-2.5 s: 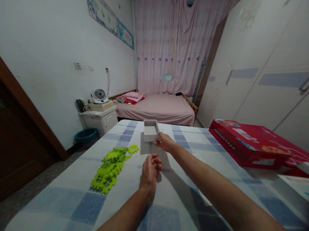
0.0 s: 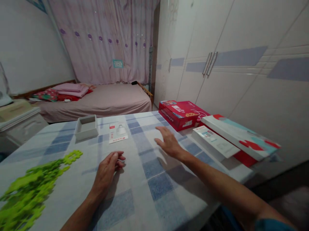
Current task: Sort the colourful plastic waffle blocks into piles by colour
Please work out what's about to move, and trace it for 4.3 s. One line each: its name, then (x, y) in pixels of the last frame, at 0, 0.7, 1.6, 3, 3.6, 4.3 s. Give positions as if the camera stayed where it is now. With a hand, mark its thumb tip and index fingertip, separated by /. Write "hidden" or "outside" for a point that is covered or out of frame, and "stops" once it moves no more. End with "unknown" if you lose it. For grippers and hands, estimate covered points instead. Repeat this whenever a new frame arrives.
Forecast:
flat white printed lid: (215, 141) (214, 142) (133, 131) (113, 127) stops
long white box tray: (211, 149) (211, 149) (211, 149) (177, 151) (55, 171) outside
yellow waffle blocks: hidden hidden (214, 145) (178, 145) (56, 173) (36, 193)
left hand: (120, 153)/(123, 154) (122, 155)/(123, 156) (123, 155)/(127, 156) (117, 155)/(122, 151) (35, 191)/(45, 178) (23, 193)/(27, 181)
right hand: (156, 138)/(155, 129) (218, 151)/(219, 145) (143, 131)/(142, 133) (193, 163)/(192, 157) (87, 154)/(89, 157) (14, 171)/(39, 169)

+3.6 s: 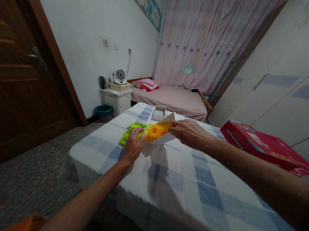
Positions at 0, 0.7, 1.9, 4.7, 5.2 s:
long white box tray: (162, 130) (152, 112) (199, 132) (186, 122) (186, 122)
yellow waffle blocks: (157, 132) (144, 136) (146, 138) (140, 138) (140, 138)
white, teal and red patterned lid: outside outside outside outside (236, 136)
left hand: (144, 134)/(146, 131) (139, 132)/(137, 127) (150, 136)/(148, 128) (181, 151)/(180, 149) (179, 152)/(179, 149)
right hand: (175, 131)/(172, 134) (149, 120)/(152, 125) (214, 138)/(211, 139) unknown

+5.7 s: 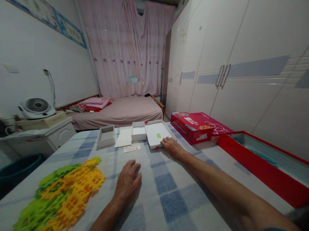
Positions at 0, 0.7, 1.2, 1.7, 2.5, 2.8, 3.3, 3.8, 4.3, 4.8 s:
red open shoebox base: (263, 164) (274, 163) (237, 164) (190, 165) (99, 141) (92, 147) (83, 136) (84, 133) (160, 147) (164, 126)
teal waffle blocks: (261, 156) (267, 158) (226, 157) (183, 156) (102, 170) (97, 170) (95, 169) (103, 169) stops
left hand: (137, 174)/(140, 166) (138, 171)/(138, 165) (139, 173)/(142, 168) (138, 178)/(148, 176) (114, 178)/(113, 175) (112, 177)/(111, 174) (108, 176)/(108, 172) (106, 178)/(107, 172) (122, 179)/(123, 169) unknown
right hand: (164, 146)/(163, 145) (282, 176)/(290, 164) unknown

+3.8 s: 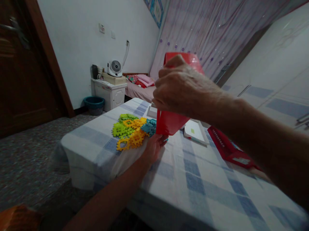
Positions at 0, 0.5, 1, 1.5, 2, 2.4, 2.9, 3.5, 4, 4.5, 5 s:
red open shoebox base: (175, 103) (210, 140) (212, 128) (203, 125) (200, 127) stops
crimson shoebox with hinged lid: (229, 148) (229, 148) (229, 148) (229, 148) (229, 148) (229, 145) (229, 144) (233, 147) (231, 148) (227, 148) (232, 173)
left hand: (162, 136)/(163, 134) (171, 143)/(170, 138) unknown
right hand: (155, 97)/(170, 102) (227, 161)/(235, 168) (218, 134)/(219, 137) (196, 121)/(195, 120) (228, 143)/(230, 140) (234, 152)/(238, 151) (233, 152)/(236, 150) (235, 157)/(234, 160) (233, 154)/(235, 153) (240, 157)/(240, 157) (277, 191)/(277, 189)

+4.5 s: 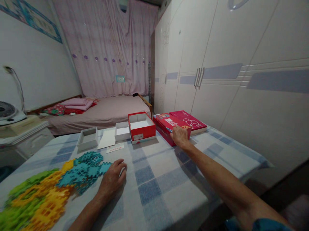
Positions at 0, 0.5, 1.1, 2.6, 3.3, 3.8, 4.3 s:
crimson shoebox with hinged lid: (170, 128) (183, 150) (180, 167) (183, 168) (173, 179) hidden hidden
orange waffle blocks: hidden hidden hidden (176, 164) (178, 174) (182, 175) (107, 168)
left hand: (125, 169)/(127, 167) (158, 169)/(164, 162) (163, 182)/(169, 177) (163, 179)/(172, 177) (174, 200)/(184, 192) (130, 175)/(130, 161) (96, 180)/(106, 173)
right hand: (173, 133)/(174, 133) (193, 146)/(194, 143) (196, 168)/(192, 158) (253, 158)/(243, 150) (220, 172)/(212, 179) unknown

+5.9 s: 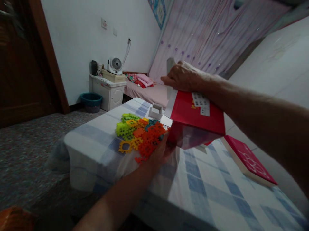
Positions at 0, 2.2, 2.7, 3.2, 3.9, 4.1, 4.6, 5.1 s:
crimson shoebox with hinged lid: (193, 119) hidden (246, 203) (259, 182) (224, 142) (222, 141) (220, 144) (220, 144)
orange waffle blocks: (151, 138) (151, 138) (151, 138) (159, 139) (188, 138) stops
left hand: (167, 132)/(172, 133) (174, 142)/(174, 137) (185, 145)/(183, 144) (168, 139)/(167, 138) (190, 165)/(195, 164) (189, 166)/(194, 164) (189, 167)/(194, 164) (186, 166)/(193, 163)

